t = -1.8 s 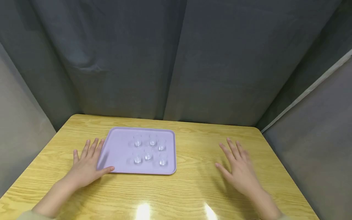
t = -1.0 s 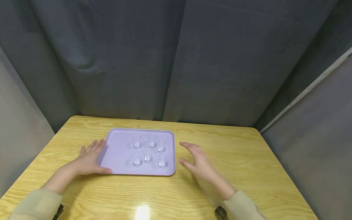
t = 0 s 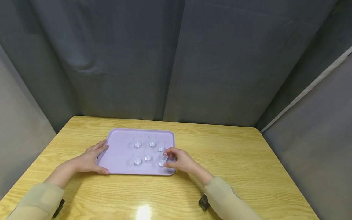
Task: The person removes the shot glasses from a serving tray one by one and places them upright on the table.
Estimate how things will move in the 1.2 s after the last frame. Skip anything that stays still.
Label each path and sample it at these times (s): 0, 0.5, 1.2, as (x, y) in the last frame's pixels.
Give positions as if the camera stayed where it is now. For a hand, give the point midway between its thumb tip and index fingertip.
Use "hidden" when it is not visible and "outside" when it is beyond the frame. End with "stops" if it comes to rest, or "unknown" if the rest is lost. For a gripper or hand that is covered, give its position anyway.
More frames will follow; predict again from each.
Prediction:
clear shot glass: (163, 160) (164, 160) (180, 147)
right hand: (169, 159) (169, 159) (184, 144)

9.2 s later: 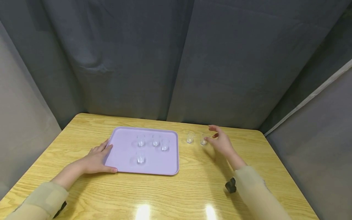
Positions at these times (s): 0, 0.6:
right hand: (211, 131) (203, 127)

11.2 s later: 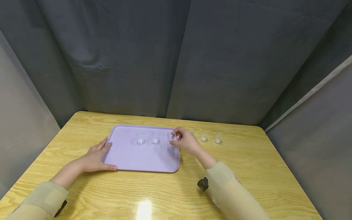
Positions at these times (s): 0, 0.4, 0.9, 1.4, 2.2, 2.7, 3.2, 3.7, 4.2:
clear shot glass: (172, 139) (183, 138) (191, 144) (191, 147) (189, 150) (189, 150) (189, 150) hidden hidden
right hand: (177, 138) (188, 137) (195, 143) (195, 146) (197, 144) (196, 143) (185, 135) (171, 132) unknown

